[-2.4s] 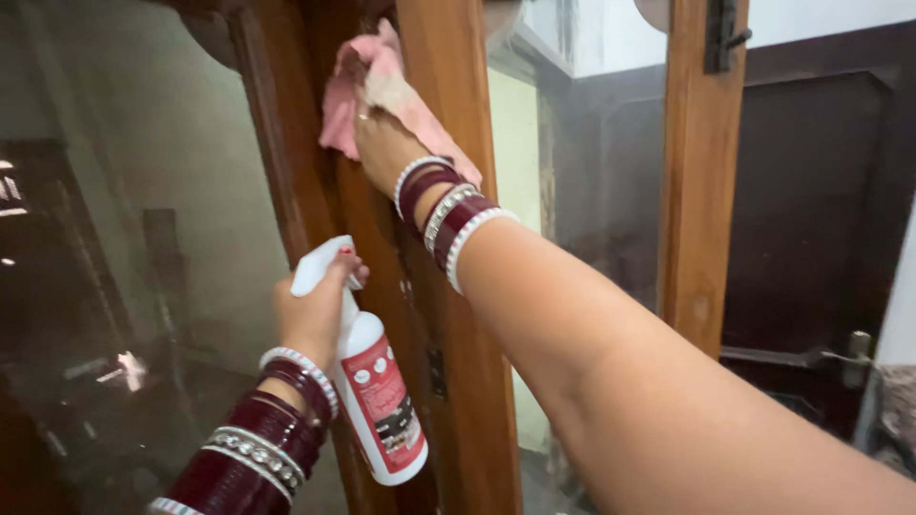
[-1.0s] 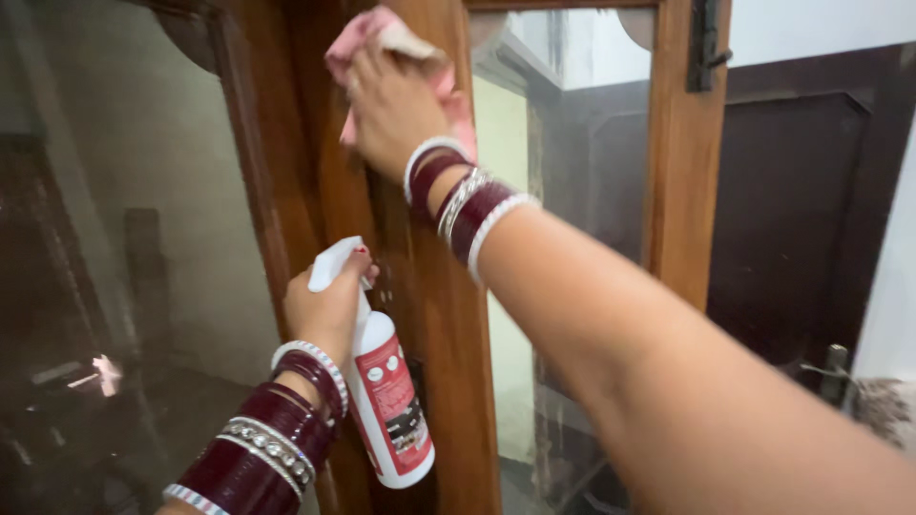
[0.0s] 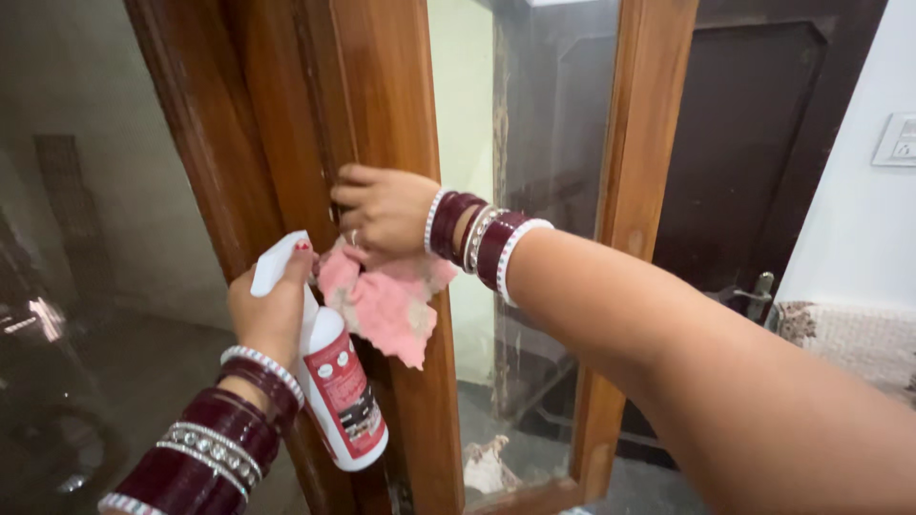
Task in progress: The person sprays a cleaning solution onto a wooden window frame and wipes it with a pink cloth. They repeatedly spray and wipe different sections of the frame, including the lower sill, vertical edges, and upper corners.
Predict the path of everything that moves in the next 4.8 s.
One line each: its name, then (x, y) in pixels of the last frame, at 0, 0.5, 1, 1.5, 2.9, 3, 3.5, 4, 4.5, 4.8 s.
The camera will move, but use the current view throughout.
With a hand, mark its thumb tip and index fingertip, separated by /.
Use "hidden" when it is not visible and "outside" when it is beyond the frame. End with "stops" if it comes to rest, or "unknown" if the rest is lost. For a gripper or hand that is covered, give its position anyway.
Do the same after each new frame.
white spray bottle with red label: (334, 369) (348, 393) (319, 374) (327, 385) (324, 415) (317, 410) (278, 371) (290, 361) (296, 387) (301, 417)
pink cloth: (381, 298) (394, 304) (309, 122) (315, 189) (361, 270) (285, 176) (314, 290) outside outside (220, 33)
left hand: (304, 250)/(304, 248) (329, 272)/(329, 267) (291, 264)/(292, 261) (299, 278)/(300, 276) (298, 314)/(302, 309) (291, 306)/(295, 301) (252, 265)/(258, 262) (264, 262)/(273, 263) (273, 290)/(280, 288) (283, 331)/(282, 326)
right hand: (350, 250)/(366, 229) (380, 296)/(367, 248) (328, 144)/(310, 85) (329, 240)/(334, 197) (346, 319)/(348, 305) (308, 241)/(307, 212) (357, 341)/(330, 307) (246, 65)/(218, 15) outside (231, 130)/(220, 60)

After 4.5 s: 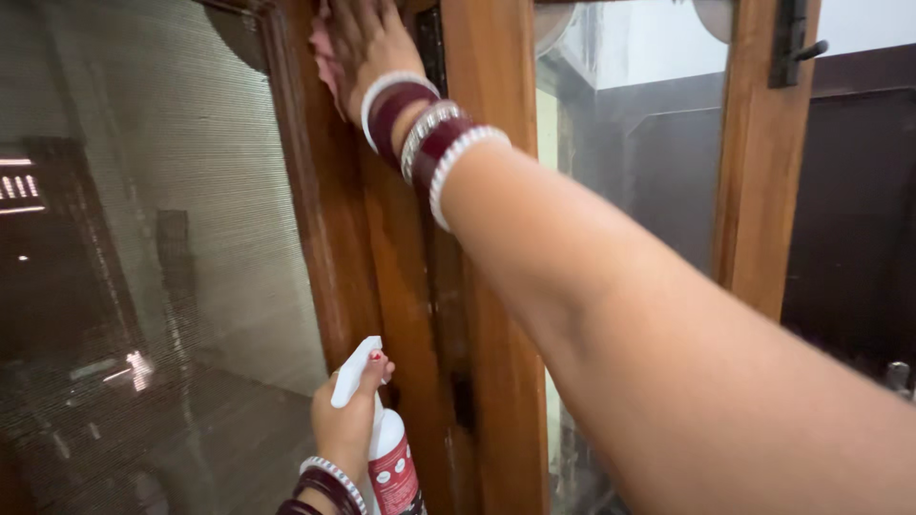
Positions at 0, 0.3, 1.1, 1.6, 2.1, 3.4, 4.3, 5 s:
white spray bottle with red label: (389, 458) (389, 489) outside outside outside outside stops
pink cloth: (329, 54) (358, 137) (409, 417) (414, 466) (403, 362) (436, 357) (440, 385) outside
left hand: (376, 359)/(380, 356) (378, 397)/(376, 391) (387, 488)/(379, 485) (403, 502)/(387, 487) outside/(397, 503) outside/(401, 510) outside/(389, 495) outside/(390, 492)
right hand: (338, 83)/(324, 22) (355, 214)/(353, 157) (436, 468)/(417, 426) outside/(420, 481) (442, 406)/(429, 374) (453, 417)/(454, 384) (457, 442)/(461, 426) outside

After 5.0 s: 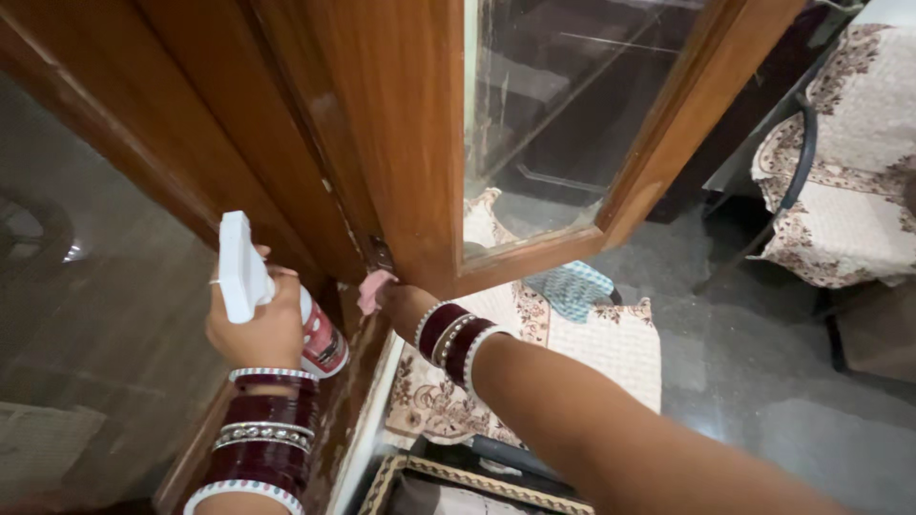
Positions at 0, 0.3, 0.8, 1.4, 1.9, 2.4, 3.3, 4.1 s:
pink cloth: (375, 290) (307, 214) (313, 250) (365, 267) (358, 236) (363, 282) (363, 311) (358, 337)
right hand: (390, 314)/(384, 300) (338, 263)/(324, 230) (343, 300)/(325, 266) (365, 316)/(370, 296) (377, 294)/(380, 269) (365, 327)/(372, 317) (364, 348)/(368, 311) (365, 333)/(375, 331)

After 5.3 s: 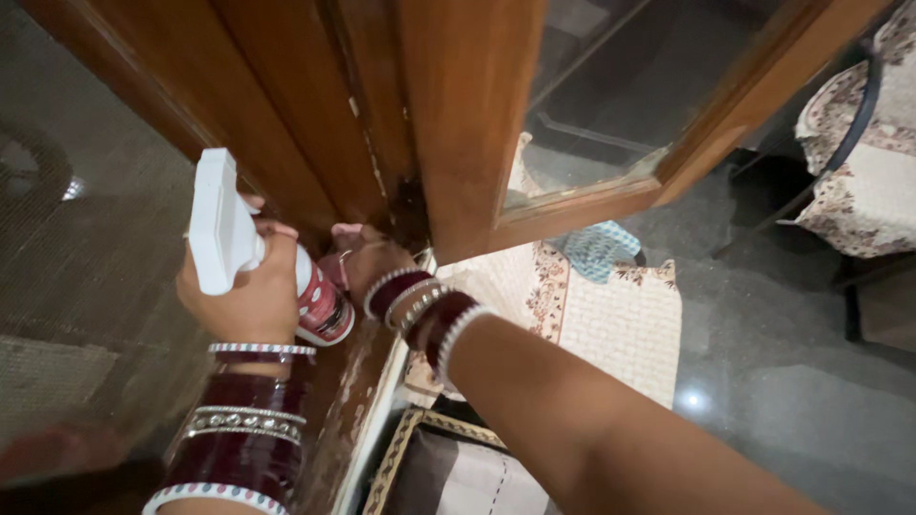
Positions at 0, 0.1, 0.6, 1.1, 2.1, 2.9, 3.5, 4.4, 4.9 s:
white spray bottle with red label: (309, 286) (318, 288) (312, 291) (290, 310) hidden hidden hidden hidden hidden
pink cloth: (341, 252) (350, 241) (361, 279) (306, 172) hidden hidden hidden hidden hidden
left hand: (282, 229)/(250, 196) (282, 227)/(248, 197) (281, 230)/(243, 194) (272, 229)/(239, 223) unknown
right hand: (343, 258)/(337, 248) (354, 252)/(346, 235) (366, 309)/(377, 279) (305, 134)/(293, 142) unknown

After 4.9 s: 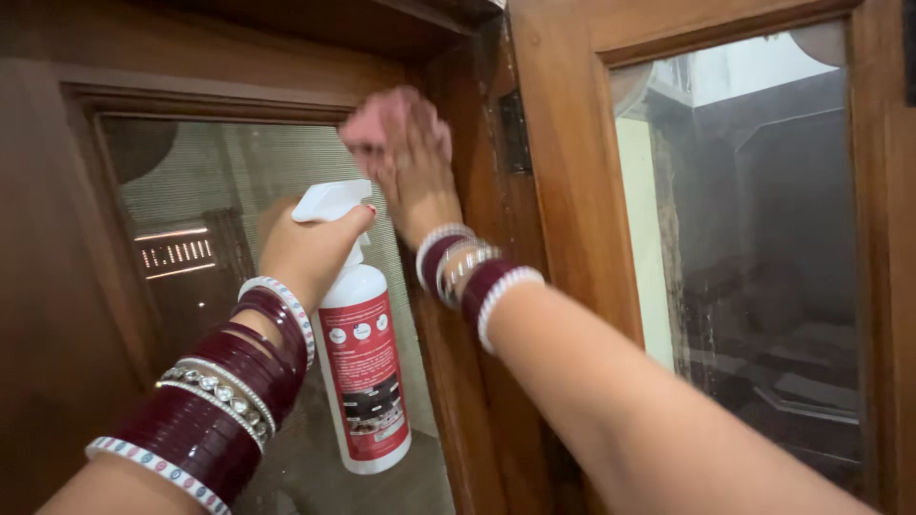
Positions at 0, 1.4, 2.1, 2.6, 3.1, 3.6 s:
white spray bottle with red label: (359, 343) (404, 380) (413, 393) (414, 412) (421, 460) (433, 493)
pink cloth: (389, 129) (443, 300) (416, 184) (455, 350) (425, 294) (456, 386)
left hand: (365, 215)/(357, 214) (408, 264)/(406, 253) (409, 287)/(406, 294) (414, 311)/(409, 313) (422, 365)/(411, 363) (430, 404)/(421, 401)
right hand: (384, 158)/(394, 108) (426, 341)/(438, 288) (400, 217)/(411, 168) (444, 385)/(449, 333) (417, 333)/(417, 280) (445, 420)/(447, 369)

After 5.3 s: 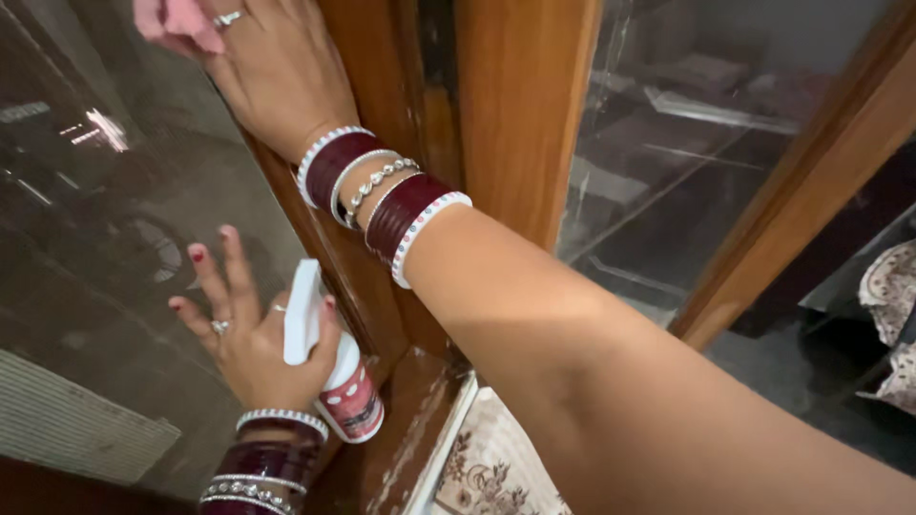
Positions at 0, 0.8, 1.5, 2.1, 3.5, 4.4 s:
white spray bottle with red label: (341, 375) (350, 368) (352, 375) (362, 394) outside outside
pink cloth: hidden (360, 284) (329, 246) (341, 282) (388, 374) (402, 381)
left hand: (316, 304)/(301, 292) (324, 309)/(304, 286) (317, 318)/(301, 302) (335, 343)/(304, 319) (331, 449)/(299, 473) (335, 462)/(307, 474)

